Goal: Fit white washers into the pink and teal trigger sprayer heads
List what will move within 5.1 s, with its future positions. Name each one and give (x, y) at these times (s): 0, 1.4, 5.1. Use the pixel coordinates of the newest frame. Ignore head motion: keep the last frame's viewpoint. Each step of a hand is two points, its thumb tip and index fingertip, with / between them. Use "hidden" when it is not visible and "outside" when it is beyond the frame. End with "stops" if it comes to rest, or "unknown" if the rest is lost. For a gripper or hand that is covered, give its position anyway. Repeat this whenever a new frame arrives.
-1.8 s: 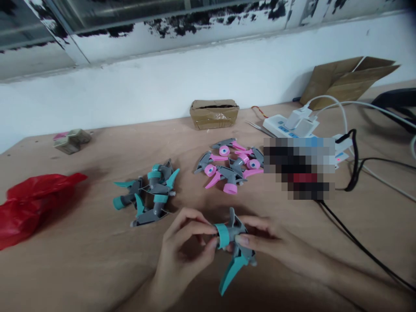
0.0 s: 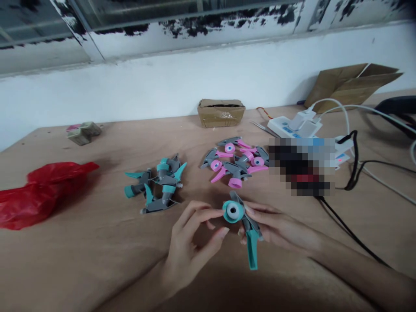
teal and grey trigger sprayer head: (243, 224) (237, 229) (160, 187)
left hand: (220, 230)/(226, 216) (231, 233)/(232, 216) unknown
right hand: (245, 212)/(231, 208) (243, 225)/(229, 206) (245, 219)/(241, 216)

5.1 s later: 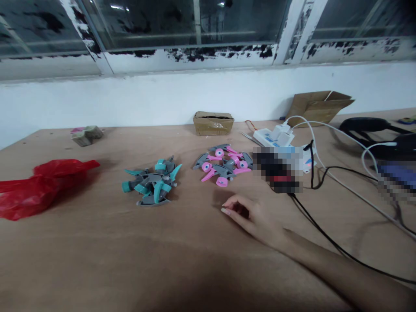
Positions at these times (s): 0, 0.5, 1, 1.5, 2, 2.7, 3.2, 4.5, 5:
pink and grey trigger sprayer head: (220, 173) (220, 173) (220, 173) (220, 173) (235, 201) (240, 200) stops
right hand: (227, 211)/(225, 209) (227, 211)/(225, 210) (229, 207)/(226, 205) (235, 198)/(231, 189) (232, 203)/(228, 193) (234, 202)/(233, 198) stops

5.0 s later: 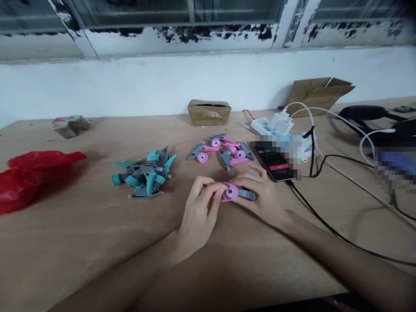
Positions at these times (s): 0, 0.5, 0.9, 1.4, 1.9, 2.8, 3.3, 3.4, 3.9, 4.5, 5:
pink and grey trigger sprayer head: (236, 192) (235, 191) (236, 190) (237, 188) (235, 195) (234, 193) (234, 191) (233, 190) (239, 184) (239, 193) (244, 198)
white washer: (229, 192) (230, 193) (231, 191) (232, 188) hidden hidden hidden hidden (207, 175) (218, 185) (222, 182)
left hand: (219, 192)/(226, 191) (217, 192)/(225, 191) (217, 191)/(226, 190) (222, 194)/(230, 186) (231, 201)/(225, 186) (223, 201)/(226, 189) (221, 196)/(225, 196) (218, 193)/(222, 195) (203, 177)/(205, 182) (213, 188)/(211, 193) (215, 186)/(220, 182)
right hand: (229, 194)/(228, 190) (229, 196)/(227, 189) (230, 195)/(227, 186) (231, 192)/(227, 183) (232, 197)/(225, 189) (233, 193)/(226, 188) (232, 193)/(226, 183) (233, 192)/(228, 183) (230, 191)/(232, 176) (234, 188)/(237, 168) (236, 178)/(229, 177)

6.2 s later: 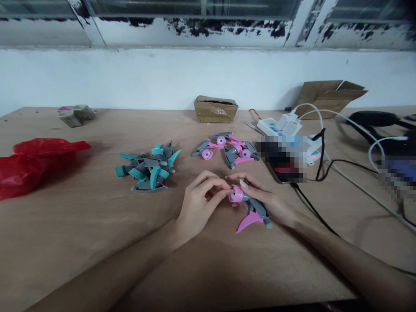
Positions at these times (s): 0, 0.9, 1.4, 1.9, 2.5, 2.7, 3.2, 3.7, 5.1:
pink and grey trigger sprayer head: (249, 206) (251, 209) (254, 215) (249, 207) (235, 197) (235, 197) (242, 200) (220, 179) (189, 140)
white washer: (233, 192) (243, 202) (249, 208) (240, 199) (234, 196) (228, 190) (215, 178) (206, 170) (182, 136)
pink and grey trigger sprayer head: (204, 150) (204, 150) (204, 150) (204, 150) (204, 150) (204, 150) (204, 150) (204, 150) (206, 174)
pink and grey trigger sprayer head: (248, 152) (248, 152) (248, 152) (248, 152) (248, 152) (248, 152) (248, 152) (248, 152) (267, 178)
left hand: (227, 190)/(229, 193) (236, 201)/(238, 199) (246, 215)/(254, 208) (238, 204)/(241, 192) (231, 199)/(236, 188) (234, 198)/(236, 190) (237, 203)/(239, 195) (210, 175)/(204, 171) (190, 139)/(181, 133)
right hand: (239, 184)/(230, 181) (240, 184)/(234, 187) (242, 181)/(226, 188) (249, 189)/(247, 178) (241, 201)/(241, 198) (239, 201)/(240, 199) (241, 202)/(242, 203) (227, 201)/(227, 181) (208, 192)/(212, 161)

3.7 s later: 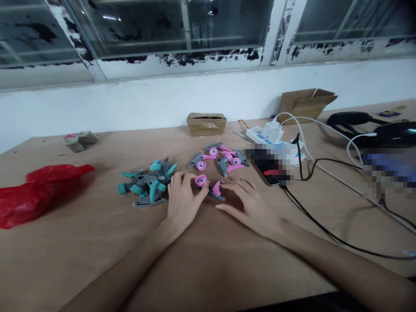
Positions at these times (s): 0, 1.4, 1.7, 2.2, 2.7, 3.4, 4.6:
pink and grey trigger sprayer head: (209, 187) (183, 158) (211, 161) (217, 164) stops
white washer: (201, 180) (176, 153) hidden hidden hidden hidden hidden
pink and grey trigger sprayer head: (198, 161) (200, 185) (201, 197) (199, 203) (203, 209) (205, 202) (196, 202)
pink and grey trigger sprayer head: (214, 149) hidden hidden hidden hidden hidden (212, 183)
pink and grey trigger sprayer head: (238, 159) (257, 183) (260, 187) hidden hidden hidden hidden
pink and grey trigger sprayer head: (224, 164) hidden hidden (238, 208) (238, 213) (241, 224) (221, 209)
left hand: (205, 185)/(199, 181) (183, 155)/(175, 150) (203, 155)/(201, 152) (199, 187)/(201, 182) (212, 215)/(210, 197) (216, 208)/(216, 183) (201, 206)/(204, 194)
right hand: (221, 207)/(220, 189) (204, 201)/(206, 172) (207, 212)/(210, 175) (209, 181)/(206, 168) (221, 182)/(216, 170) (226, 209)/(224, 189) (224, 222)/(220, 186)

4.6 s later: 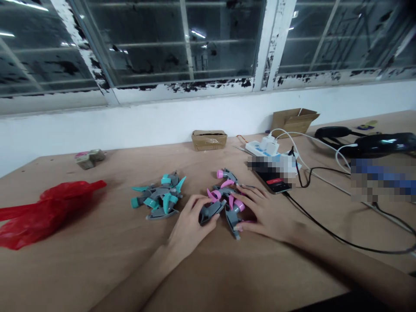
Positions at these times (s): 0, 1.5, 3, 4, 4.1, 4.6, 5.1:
pink and grey trigger sprayer head: (233, 216) (237, 225) (233, 220) (234, 217) stops
left hand: (214, 214)/(217, 203) (226, 232)/(221, 222) (219, 219)/(226, 214) (222, 214)/(228, 213) (223, 214)/(228, 212) (223, 215)/(230, 212) (224, 220)/(226, 212)
right hand: (238, 229)/(230, 194) (232, 217)/(228, 217) (234, 214)/(226, 205) (233, 213)/(225, 206) (234, 212)/(226, 205) (237, 207)/(226, 200) (235, 209)/(225, 200)

